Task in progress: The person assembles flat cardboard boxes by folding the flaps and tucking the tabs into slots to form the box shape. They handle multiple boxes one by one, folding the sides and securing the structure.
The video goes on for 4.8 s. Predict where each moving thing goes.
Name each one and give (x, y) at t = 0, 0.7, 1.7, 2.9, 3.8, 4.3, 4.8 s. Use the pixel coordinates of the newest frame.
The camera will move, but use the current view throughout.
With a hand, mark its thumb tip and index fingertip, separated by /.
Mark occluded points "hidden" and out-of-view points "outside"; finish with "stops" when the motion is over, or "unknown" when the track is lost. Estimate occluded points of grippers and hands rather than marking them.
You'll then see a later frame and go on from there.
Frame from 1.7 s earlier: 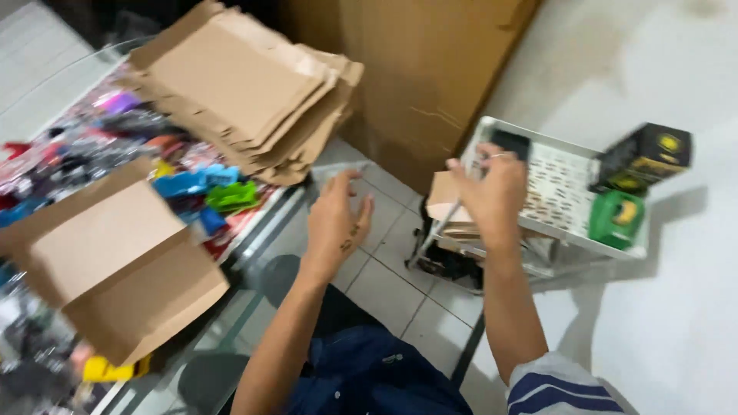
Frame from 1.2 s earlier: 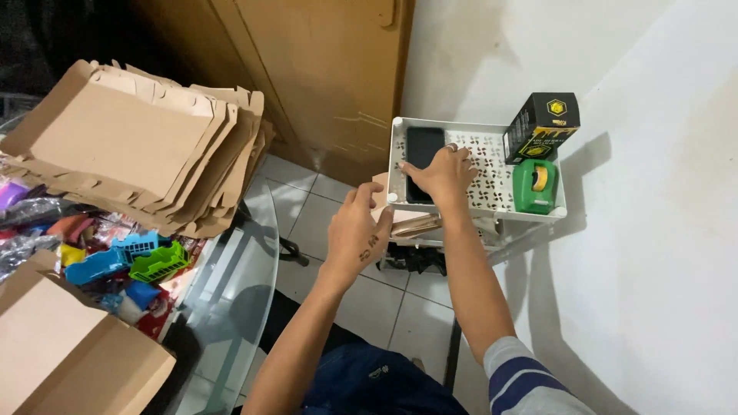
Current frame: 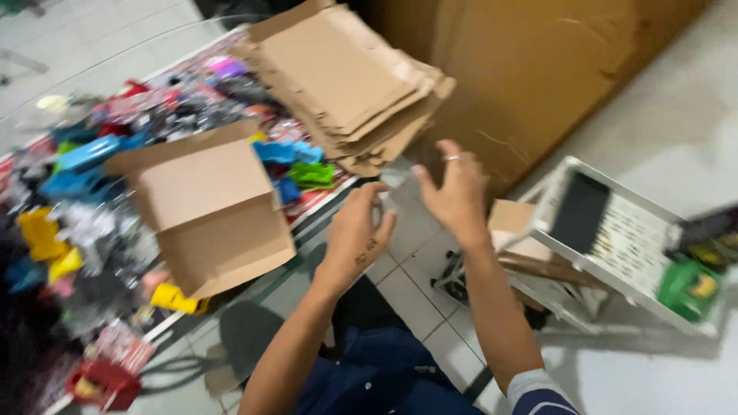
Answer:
brown cardboard box with hinged lid: (208, 211) (229, 209) (229, 223) (209, 244) (207, 246) (214, 250) (217, 243)
left hand: (393, 215)/(387, 191) (173, 242)/(155, 235) (235, 230)/(225, 238) (236, 196)/(232, 191) (244, 192)/(245, 188) (246, 191)/(255, 195) (249, 194)/(252, 178)
right hand: (418, 168)/(442, 143) (266, 190)/(266, 177) (261, 160)/(256, 156) (249, 178)/(246, 181) (244, 182)/(236, 185) (253, 189)/(250, 187) (248, 197)/(245, 191)

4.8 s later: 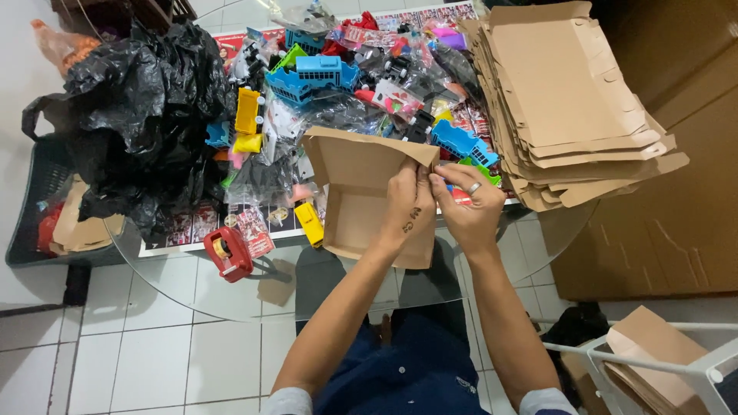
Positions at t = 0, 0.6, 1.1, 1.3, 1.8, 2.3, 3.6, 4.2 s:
brown cardboard box with hinged lid: (372, 196) (386, 198) stops
left hand: (423, 167)/(430, 153) (395, 203)/(407, 189) (331, 177)/(338, 180) (333, 169)/(346, 176) (327, 173)/(325, 172) (336, 208)/(310, 186) (327, 233)/(307, 208) (344, 206)/(327, 192)
right hand: (433, 173)/(434, 166) (459, 164)/(459, 164) (453, 152)/(462, 133) (445, 148)/(441, 146) (443, 146)/(449, 169) (427, 183)/(449, 161) (472, 199)/(489, 172) (438, 211)/(435, 197)

